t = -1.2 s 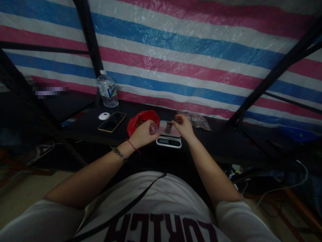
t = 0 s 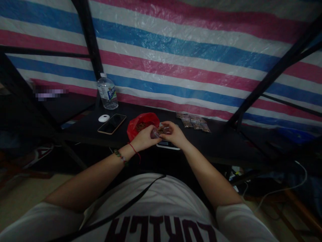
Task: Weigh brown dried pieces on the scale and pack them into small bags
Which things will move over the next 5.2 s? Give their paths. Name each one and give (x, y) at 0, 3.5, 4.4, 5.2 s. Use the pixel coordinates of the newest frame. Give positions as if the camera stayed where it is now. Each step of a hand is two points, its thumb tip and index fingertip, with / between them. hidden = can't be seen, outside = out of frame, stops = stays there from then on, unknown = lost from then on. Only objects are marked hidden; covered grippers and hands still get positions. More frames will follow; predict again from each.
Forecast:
small clear zip bag: (155, 133) (127, 121) (122, 114) hidden
small clear measuring cup: (163, 130) (141, 128) (143, 123) (146, 125)
left hand: (161, 139)/(158, 132) (133, 124)/(130, 123) (127, 116)/(123, 112) (145, 129)/(144, 130)
right hand: (160, 136)/(161, 125) (144, 133)/(139, 132) (143, 126)/(139, 125) (157, 122)/(157, 118)

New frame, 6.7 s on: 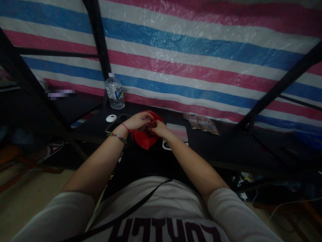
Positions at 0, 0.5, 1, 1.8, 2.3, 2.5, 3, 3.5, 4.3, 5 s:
small clear zip bag: (147, 117) (147, 126) (147, 125) (147, 124) (152, 126) (153, 126) (151, 123) (150, 120) (146, 124) (144, 134)
small clear measuring cup: (152, 126) (154, 130) (153, 130) (155, 129) (157, 130) (157, 129) (157, 129) (155, 126) (178, 126) (176, 130)
left hand: (150, 122)/(154, 120) (149, 129)/(149, 129) (151, 135)/(152, 133) (150, 127)/(150, 127) (154, 129)/(153, 132) (154, 130)/(153, 132) (154, 128)/(155, 128) (153, 124)/(155, 121) (148, 127)/(150, 126) (141, 139)/(144, 140)
right hand: (149, 130)/(148, 126) (154, 133)/(156, 132) (154, 135)/(155, 133) (157, 131)/(156, 128) (158, 131)/(158, 130) (158, 131)/(158, 130) (157, 131)/(157, 130) (153, 130)/(153, 126) (175, 128)/(178, 124) (152, 134)/(147, 136)

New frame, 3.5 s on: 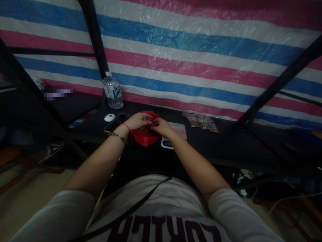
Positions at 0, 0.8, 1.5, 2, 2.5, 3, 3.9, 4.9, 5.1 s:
small clear zip bag: (148, 118) (144, 123) (142, 133) (140, 133) (137, 132) stops
small clear measuring cup: (153, 124) (176, 124) (173, 127) stops
left hand: (151, 123)/(154, 119) (146, 125)/(149, 125) (140, 138)/(143, 139) (137, 136)/(139, 139) (135, 137)/(138, 138) (137, 136)/(140, 138) stops
right hand: (152, 129)/(152, 124) (174, 126)/(176, 122) (150, 133)/(145, 134) (147, 137)/(143, 136) (146, 137)/(141, 138) (148, 133)/(144, 134) (178, 124)/(174, 125) (152, 127)/(146, 127) (150, 124)/(145, 124)

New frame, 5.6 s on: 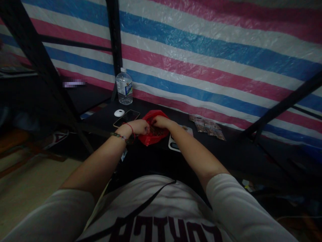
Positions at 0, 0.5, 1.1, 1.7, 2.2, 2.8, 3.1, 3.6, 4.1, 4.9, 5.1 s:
small clear zip bag: (147, 129) (147, 129) (147, 129) (147, 129) (147, 129) (148, 129) (148, 129) (148, 129) (149, 129) (161, 123) (172, 130)
left hand: (145, 134)/(148, 135) (145, 134)/(148, 136) (145, 135)/(148, 137) (144, 134)/(148, 136) (145, 134)/(148, 136) (148, 135)/(148, 136) (147, 134)/(149, 136) (146, 134)/(149, 137) (147, 134)/(149, 136) (168, 130)/(168, 120) (175, 137)/(178, 122)

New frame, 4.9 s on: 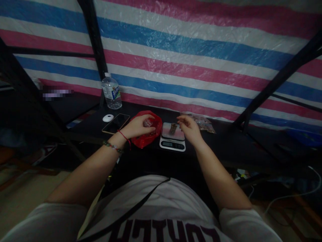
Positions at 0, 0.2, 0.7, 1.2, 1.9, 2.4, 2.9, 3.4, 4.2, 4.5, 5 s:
small clear zip bag: (148, 123) (159, 129) (168, 136) (138, 123) (144, 131) (143, 131) (143, 131) (142, 130) (142, 129) (143, 128) (169, 129)
left hand: (155, 129)/(155, 120) (162, 136)/(164, 121) (168, 145)/(172, 124) (140, 128)/(139, 124) (140, 136)/(141, 133) (140, 135)/(141, 133) (140, 136)/(141, 133) (141, 134)/(140, 133) (141, 134)/(140, 133) (142, 134)/(142, 131) (171, 135)/(170, 127)
right hand: (180, 124)/(176, 119) (171, 130)/(168, 129) (171, 142)/(165, 138) (151, 128)/(147, 129) (153, 136)/(151, 137) (153, 135)/(150, 136) (158, 126)/(154, 126) (176, 124)/(172, 123) (179, 122)/(174, 121) (184, 121)/(181, 119) (178, 131)/(172, 130)

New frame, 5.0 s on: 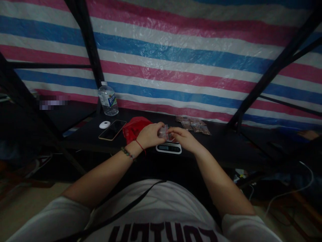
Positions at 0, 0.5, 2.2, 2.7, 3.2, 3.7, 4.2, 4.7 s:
small clear zip bag: (164, 132) (163, 129) (201, 134) (200, 134) (201, 134) (192, 136) (167, 142) (160, 135)
left hand: (166, 139)/(165, 130) (154, 137)/(157, 126) (146, 134)/(148, 134) (146, 136)/(149, 136) (146, 136)/(148, 135) (149, 129)/(149, 131) (173, 148)/(171, 137) (166, 140)/(161, 133)
right hand: (172, 134)/(167, 133) (172, 132)/(165, 125) (205, 135)/(200, 134) (205, 134)/(201, 134) (205, 134)/(201, 134) (198, 137)/(191, 132) (169, 140)/(167, 143) (168, 134)/(171, 129)

